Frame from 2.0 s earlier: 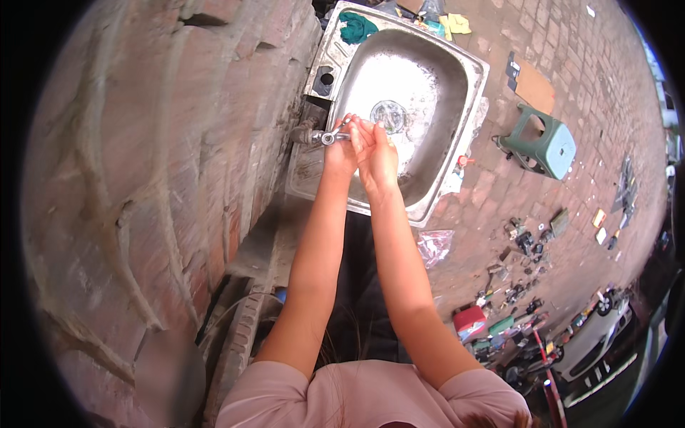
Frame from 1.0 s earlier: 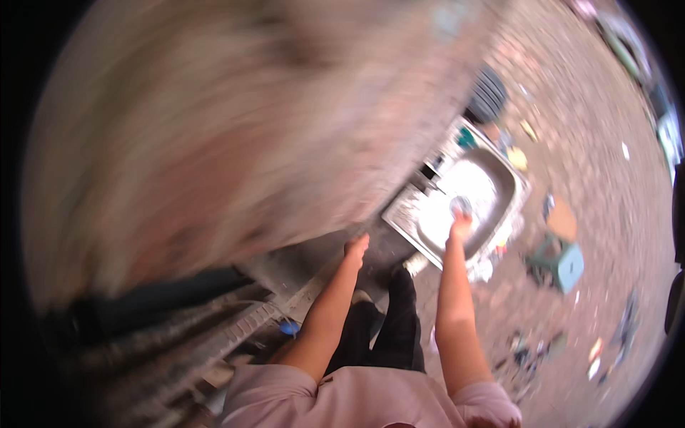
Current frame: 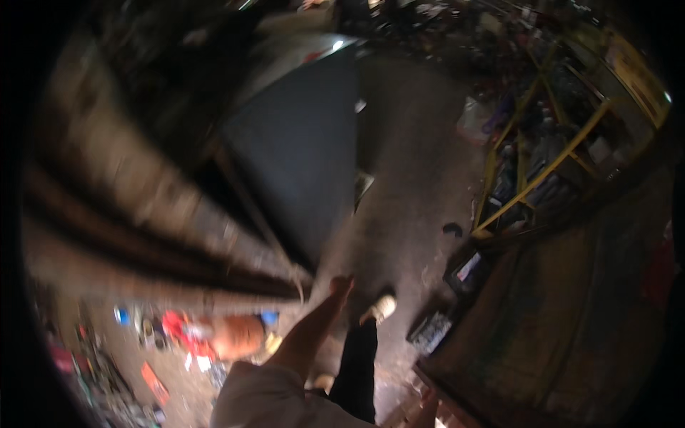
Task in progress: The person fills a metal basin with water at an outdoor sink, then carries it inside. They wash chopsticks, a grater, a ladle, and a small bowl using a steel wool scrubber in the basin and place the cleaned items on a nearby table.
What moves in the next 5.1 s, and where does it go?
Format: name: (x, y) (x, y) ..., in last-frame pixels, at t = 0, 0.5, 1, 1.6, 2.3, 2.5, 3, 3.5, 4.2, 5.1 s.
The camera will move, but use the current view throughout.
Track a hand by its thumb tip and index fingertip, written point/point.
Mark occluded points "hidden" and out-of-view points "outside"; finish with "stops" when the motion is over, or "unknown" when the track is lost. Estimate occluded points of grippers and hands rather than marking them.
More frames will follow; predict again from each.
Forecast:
large steel basin: hidden (267, 59) (267, 59) (267, 59) (267, 59) (267, 59) (269, 67) (278, 56) (392, 84) (367, 277)
left hand: (356, 274)/(348, 286) (364, 183)/(362, 186) (372, 123)/(370, 136) (350, 119)/(346, 124) (327, 112)/(323, 122) (322, 106)/(320, 115) (376, 94)/(380, 100) (392, 90)/(393, 91) (434, 116)/(434, 119) (486, 229)/(488, 226)
right hand: (437, 383)/(435, 386) (475, 243)/(474, 254) (496, 175)/(500, 191) (453, 88)/(456, 90) (364, 50)/(368, 52) (333, 50)/(335, 53) (289, 78)/(294, 81) (293, 65)/(293, 68) (373, 96)/(375, 98) (361, 251)/(364, 253)

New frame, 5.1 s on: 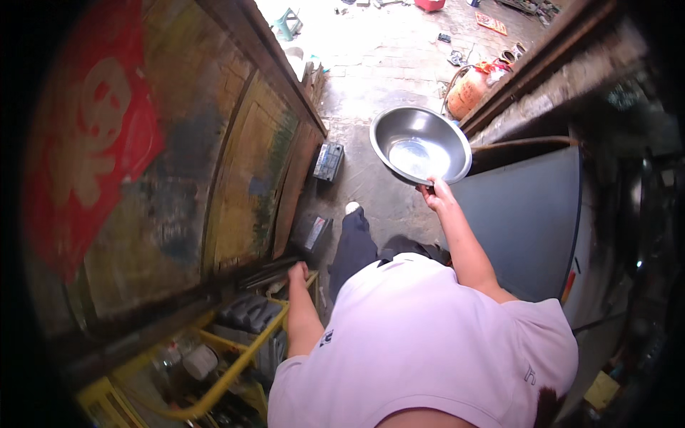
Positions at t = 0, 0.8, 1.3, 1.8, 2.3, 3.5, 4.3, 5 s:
large steel basin: (421, 146) (371, 30) (303, 32) (274, 59) stops
left hand: (301, 262)/(300, 265) (319, 82)/(323, 85) (269, 80)/(263, 88) (256, 81)/(257, 89) (255, 93)/(258, 98) stops
right hand: (426, 176)/(422, 178) (384, 55)/(384, 59) (326, 48)/(330, 49) (301, 65)/(303, 66) (301, 61)/(302, 63) (303, 55)/(304, 58) stops

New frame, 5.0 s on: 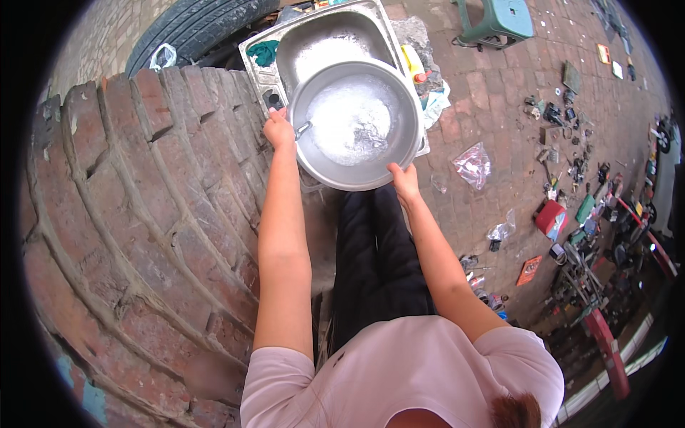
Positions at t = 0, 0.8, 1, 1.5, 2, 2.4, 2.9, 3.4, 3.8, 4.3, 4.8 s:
large steel basin: (356, 125) (356, 122) (356, 122) (358, 122) (359, 122) (355, 125) (365, 127) (429, 121) (472, 105) (455, 93) (452, 91)
left hand: (269, 108)/(285, 109) (269, 102)/(285, 108) (268, 102)/(286, 108) (268, 103)/(287, 108) (268, 102)/(287, 106) (267, 102)/(285, 106) (316, 114)/(304, 100) (367, 80)/(365, 72) (411, 81)/(405, 76) (409, 82)/(405, 78) (409, 86)/(405, 83)
right hand: (389, 165)/(390, 157) (391, 159)/(391, 154) (392, 159)/(392, 154) (394, 161)/(395, 153) (395, 160)/(395, 152) (391, 163)/(392, 155) (400, 165)/(400, 156) (463, 165)/(460, 159) (497, 145)/(495, 140) (477, 129)/(474, 126) (475, 127)/(474, 122)

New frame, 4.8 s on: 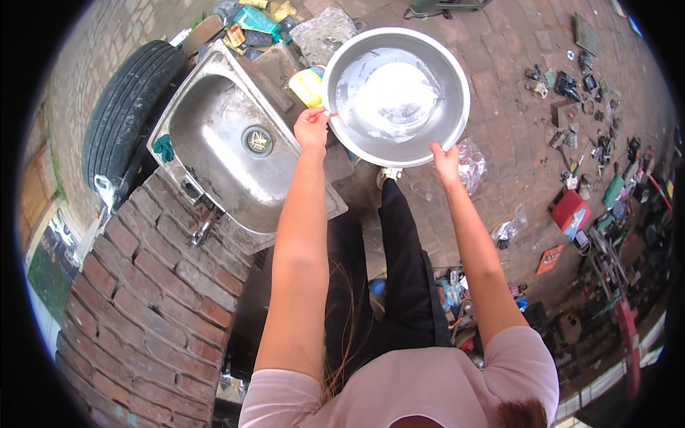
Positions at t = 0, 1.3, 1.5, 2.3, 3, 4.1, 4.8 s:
large steel basin: (395, 97) (415, 237) (371, 299) (242, 360) (214, 368) (271, 376) (301, 373)
left hand: (328, 113)/(324, 110) (379, 297)/(375, 274) (362, 325)/(361, 314) (270, 375)/(270, 369) (233, 372)/(233, 366) (273, 377)/(275, 376) (296, 370)/(300, 367)
right hand: (432, 143)/(432, 134) (457, 285)/(463, 264) (429, 318)/(431, 300) (260, 365)/(257, 358) (210, 363)/(208, 359) (259, 374)/(257, 372) (286, 368)/(286, 367)

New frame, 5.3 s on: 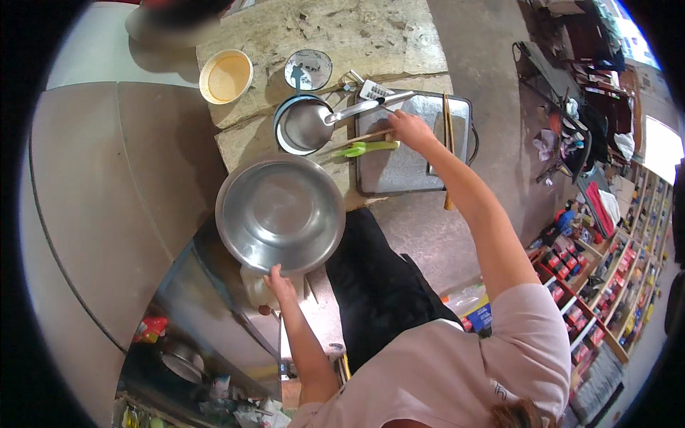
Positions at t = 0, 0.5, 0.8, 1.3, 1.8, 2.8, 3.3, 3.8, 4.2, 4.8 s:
bunch of wooden chopsticks: (362, 138) (453, 134) (444, 135) (298, 236) (290, 208) (277, 209) (278, 218) stops
steel wool scrubber: outside outside outside outside outside outside outside outside outside (291, 383)
left hand: (276, 264)/(270, 263) (276, 262)/(270, 256) (275, 270)/(258, 270) (305, 227)/(306, 225) (303, 213)/(300, 215) (320, 223)/(316, 219) (279, 398)/(272, 388) (227, 425)/(219, 426) outside (286, 375)/(275, 371)
right hand: (399, 132)/(398, 123) (444, 153)/(454, 148) (431, 151)/(439, 150) (366, 153)/(368, 150) (380, 85)/(390, 76) (333, 201)/(326, 186) (272, 237)/(267, 223) (292, 283)/(289, 274) (307, 318)/(305, 308) (303, 359)/(293, 349)

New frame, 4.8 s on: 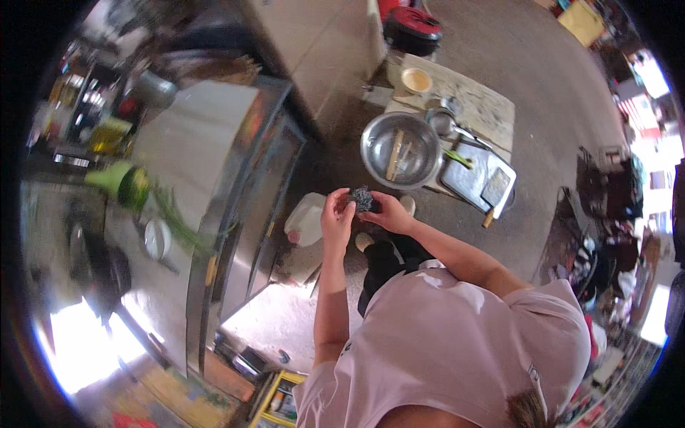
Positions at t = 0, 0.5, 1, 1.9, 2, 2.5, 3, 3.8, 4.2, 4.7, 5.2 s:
steel wool scrubber: (362, 200) (418, 169) (411, 155) (400, 154) (402, 146) (413, 151) (404, 156) (402, 156) (408, 145) (398, 154) (402, 150)
left hand: (353, 204)/(348, 195) (392, 186)/(383, 173) (389, 178)/(388, 186) (397, 178)/(402, 187) (399, 180)/(404, 190) (398, 184)/(401, 195) (402, 179)/(405, 186) (403, 176)/(405, 186) (395, 175)/(399, 182) (396, 179)/(400, 189) (401, 181)/(406, 190)
right hand: (364, 217)/(364, 204) (411, 172)/(418, 177) (405, 165)/(412, 166) (397, 158)/(394, 166) (399, 152)/(396, 160) (416, 148)/(416, 156) (406, 158)/(400, 166) (401, 158)/(398, 161) (411, 148)/(413, 157) (395, 158)/(393, 163) (400, 152)/(398, 156)

